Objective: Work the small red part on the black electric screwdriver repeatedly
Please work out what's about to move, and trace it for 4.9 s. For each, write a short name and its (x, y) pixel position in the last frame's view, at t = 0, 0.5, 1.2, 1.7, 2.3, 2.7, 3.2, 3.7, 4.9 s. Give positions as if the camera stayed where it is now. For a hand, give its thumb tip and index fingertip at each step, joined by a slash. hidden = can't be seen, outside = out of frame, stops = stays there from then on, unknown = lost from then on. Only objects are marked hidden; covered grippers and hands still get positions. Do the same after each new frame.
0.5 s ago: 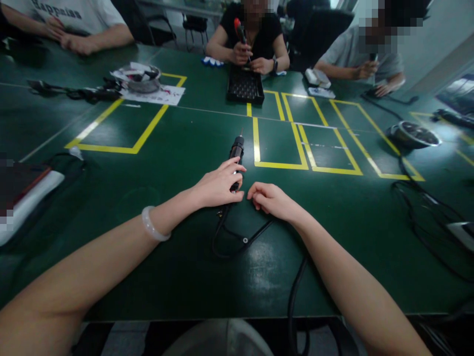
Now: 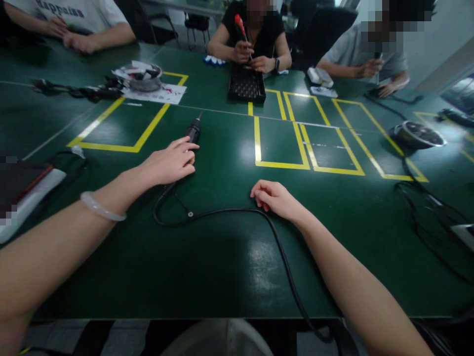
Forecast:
black corded electric screwdriver: (185, 148) (180, 151) (173, 156) (239, 174) (237, 173) (239, 173) (244, 173) (243, 173) (194, 159)
small red switch part: hidden hidden (180, 168) (210, 176) (249, 186) (248, 194) (252, 194) (249, 194) hidden
right hand: (257, 195)/(252, 198) (255, 195)/(252, 199) (251, 188)/(249, 193) (245, 193)/(248, 188) (251, 189)/(254, 185) (250, 197)/(251, 192) (253, 196)/(256, 192) (250, 197)/(255, 192) (266, 184)/(262, 178)

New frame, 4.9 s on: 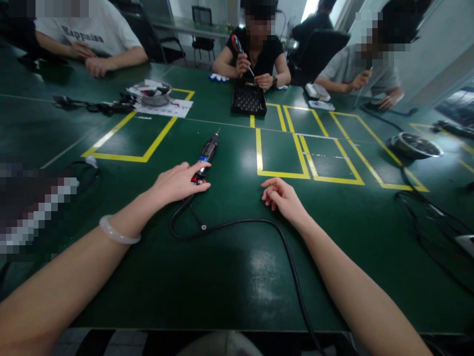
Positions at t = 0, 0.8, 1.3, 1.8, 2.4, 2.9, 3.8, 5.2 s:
black corded electric screwdriver: (200, 169) (140, 146) (139, 146) (157, 152) (228, 180) (242, 189) stops
small red switch part: hidden (149, 153) (147, 152) (163, 156) (235, 191) (241, 195) (255, 202) (251, 208)
left hand: (211, 184)/(208, 164) (163, 154)/(149, 141) (153, 151)/(145, 143) (172, 155)/(165, 148) (239, 194)/(238, 187) (247, 203)/(247, 196) (237, 202)/(249, 190) (237, 201)/(250, 189)
right hand: (268, 193)/(264, 187) (263, 193)/(260, 195) (262, 194)/(258, 196) (262, 193)/(258, 194) (248, 207)/(241, 196) (244, 211)/(239, 204) (256, 204)/(256, 198) (252, 207)/(247, 194)

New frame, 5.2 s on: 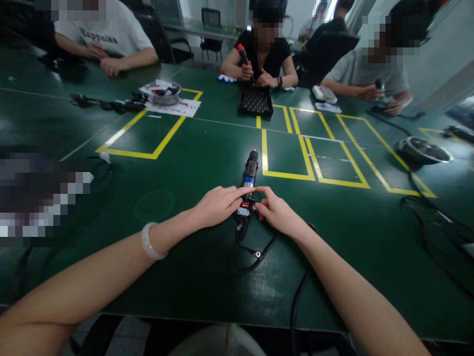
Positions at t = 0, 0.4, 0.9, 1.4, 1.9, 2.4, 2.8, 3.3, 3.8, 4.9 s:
black corded electric screwdriver: (247, 186) (248, 187) (245, 186) (240, 181) (185, 149) (149, 140) (149, 142) (160, 147) (210, 170) (242, 184)
small red switch part: (256, 207) (253, 206) hidden hidden hidden hidden hidden (170, 156) hidden (252, 200)
left hand: (242, 198)/(255, 188) (243, 198)/(254, 187) (252, 210)/(250, 188) (242, 204)/(246, 182) (194, 163)/(187, 147) (165, 150)/(153, 138) (168, 154)/(161, 147) (176, 156)/(171, 153) (223, 183)/(221, 175) (237, 205)/(246, 184)
right hand: (256, 206)/(252, 193) (255, 205)/(252, 188) (258, 211)/(249, 185) (260, 204)/(252, 181) (274, 192)/(268, 178) (271, 194)/(264, 186) (268, 193)/(261, 191) (266, 194)/(260, 192) (257, 200)/(249, 196) (249, 206)/(247, 202)

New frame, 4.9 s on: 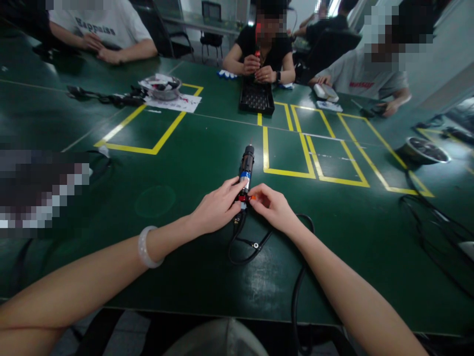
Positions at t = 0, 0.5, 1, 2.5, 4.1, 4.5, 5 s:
black corded electric screwdriver: (244, 181) (244, 180) (245, 180) (242, 180) (141, 132) (141, 133) (173, 145)
small red switch part: (254, 197) (258, 200) (255, 201) (251, 204) hidden (147, 142) (187, 167)
left hand: (238, 201)/(247, 180) (240, 202)/(248, 184) (241, 201)/(249, 185) (247, 203)/(248, 184) (154, 143)/(147, 132) (154, 145)/(146, 134) (188, 155)/(183, 147)
right hand: (251, 202)/(249, 198) (257, 201)/(259, 194) (254, 201)/(257, 194) (255, 205)/(247, 183) (272, 189)/(266, 180) (270, 190)/(263, 181) (269, 190)/(262, 182)

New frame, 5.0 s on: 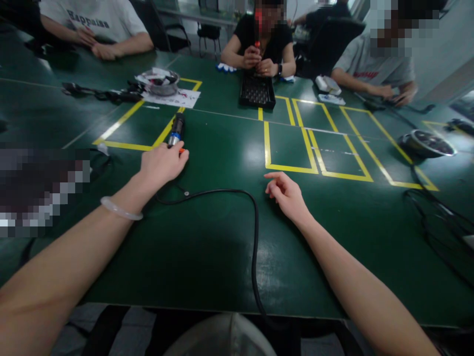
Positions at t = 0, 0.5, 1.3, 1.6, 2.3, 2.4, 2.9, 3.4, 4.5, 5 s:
black corded electric screwdriver: (173, 141) (227, 166) (240, 172) (241, 173) (241, 174) (241, 174) (241, 174) (237, 172) (221, 162) (155, 131)
small red switch part: (188, 164) (240, 195) (257, 192) (260, 189) (253, 192) (251, 193) (250, 191) (243, 190) (221, 179) (183, 157)
left hand: (188, 151)/(182, 144) (239, 183)/(236, 170) (240, 192)/(245, 179) (240, 193)/(246, 180) (240, 193)/(247, 180) (240, 193)/(247, 180) (242, 193)/(247, 180) (247, 197)/(245, 178) (228, 182)/(227, 166) (172, 142)/(163, 134)
right hand: (272, 185)/(265, 178) (262, 193)/(254, 190) (257, 194)/(253, 190) (263, 189)/(261, 186) (253, 192)/(254, 190) (253, 191)/(254, 190) (250, 193)/(252, 191) (253, 199)/(242, 191) (277, 180)/(272, 175) (275, 180)/(270, 177)

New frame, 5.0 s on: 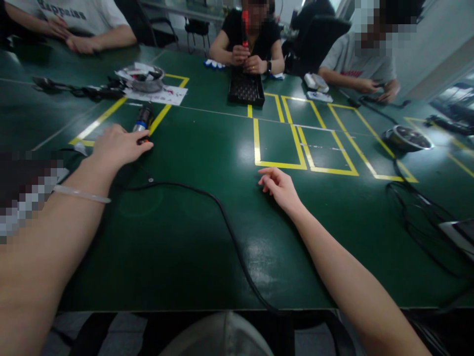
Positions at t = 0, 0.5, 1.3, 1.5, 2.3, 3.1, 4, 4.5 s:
black corded electric screwdriver: (139, 130) (121, 124) (212, 163) (228, 170) (235, 172) (235, 172) (236, 171) (225, 165)
small red switch part: (169, 156) (129, 134) (223, 180) (241, 188) (247, 190) (243, 189) (245, 189) hidden
left hand: (157, 140)/(148, 132) (148, 135)/(127, 124) (228, 183)/(221, 168) (242, 190)/(238, 179) (240, 199)/(238, 173) (242, 200)/(240, 173) (248, 194)/(244, 170) (232, 187)/(230, 165)
right hand: (264, 177)/(259, 174) (261, 179)/(256, 177) (242, 191)/(238, 183) (240, 192)/(242, 189) (248, 189)/(249, 187) (242, 190)/(248, 187) (251, 191)/(248, 190) (261, 182)/(257, 182)

